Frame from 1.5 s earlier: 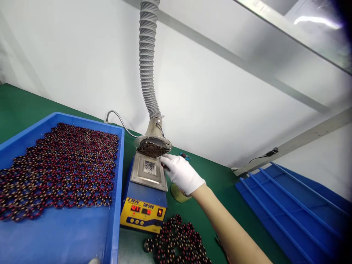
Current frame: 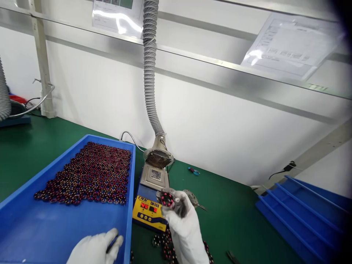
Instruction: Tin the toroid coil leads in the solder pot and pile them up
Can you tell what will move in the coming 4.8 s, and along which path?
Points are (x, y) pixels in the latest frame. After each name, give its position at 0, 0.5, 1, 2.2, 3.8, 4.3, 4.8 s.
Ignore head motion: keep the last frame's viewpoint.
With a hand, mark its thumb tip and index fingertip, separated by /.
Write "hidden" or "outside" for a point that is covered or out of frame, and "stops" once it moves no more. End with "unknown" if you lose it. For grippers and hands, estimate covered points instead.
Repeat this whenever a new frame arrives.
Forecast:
toroid coil with red and copper windings: (167, 200) (164, 230) (156, 252) (135, 256) hidden hidden hidden
toroid coil with red and copper windings: (131, 256) (131, 256) hidden hidden (134, 263) hidden hidden
right hand: (162, 207)/(173, 200) (159, 234)/(174, 241) (165, 248)/(152, 235) (133, 263)/(137, 249) outside unknown

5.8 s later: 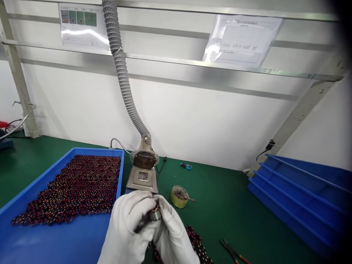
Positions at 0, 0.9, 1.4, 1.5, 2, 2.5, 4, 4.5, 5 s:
toroid coil with red and copper windings: (155, 212) (152, 210) (153, 219) (153, 218) (151, 213) (150, 211) (144, 222) (147, 222) (147, 219)
left hand: (154, 218)/(154, 202) (147, 217)/(151, 202) (152, 226)/(154, 208) (152, 223)/(154, 209) (146, 219)/(151, 205) (143, 214)/(151, 210) (139, 213)/(140, 215) (150, 238)/(148, 215) (128, 205)/(130, 202)
right hand: (163, 204)/(156, 197) (153, 210)/(152, 201) (146, 226)/(154, 211) (146, 226)/(155, 213) (149, 215)/(150, 202) (148, 215)/(150, 200) (154, 222)/(145, 206) (155, 221)/(147, 209) (153, 219)/(146, 207)

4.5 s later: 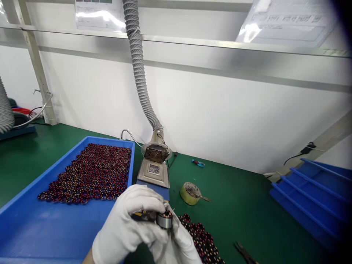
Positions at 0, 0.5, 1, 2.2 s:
left hand: (170, 238)/(168, 213) (145, 199)/(147, 196) (144, 204)/(143, 199) (164, 205)/(164, 202)
right hand: (173, 219)/(163, 204) (170, 216)/(161, 202) (167, 200)/(163, 200) (163, 220)/(168, 225)

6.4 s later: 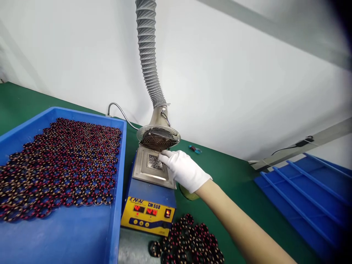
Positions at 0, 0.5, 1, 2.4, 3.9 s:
toroid coil with red and copper windings: (161, 159) (177, 161) (94, 228) hidden hidden
right hand: (171, 161)/(161, 159) (174, 163)/(173, 157) (79, 253)/(94, 217) unknown

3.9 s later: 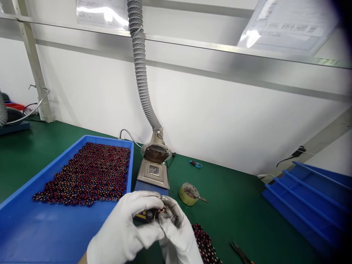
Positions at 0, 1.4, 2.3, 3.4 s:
toroid coil with red and copper windings: (161, 210) (159, 218) (160, 213) (158, 215)
left hand: (154, 224)/(165, 207) (153, 215)/(159, 213) (133, 197)/(133, 195) (153, 205)/(153, 192)
right hand: (159, 211)/(163, 199) (163, 216)/(156, 206) (154, 220)/(166, 211) (158, 224)/(162, 224)

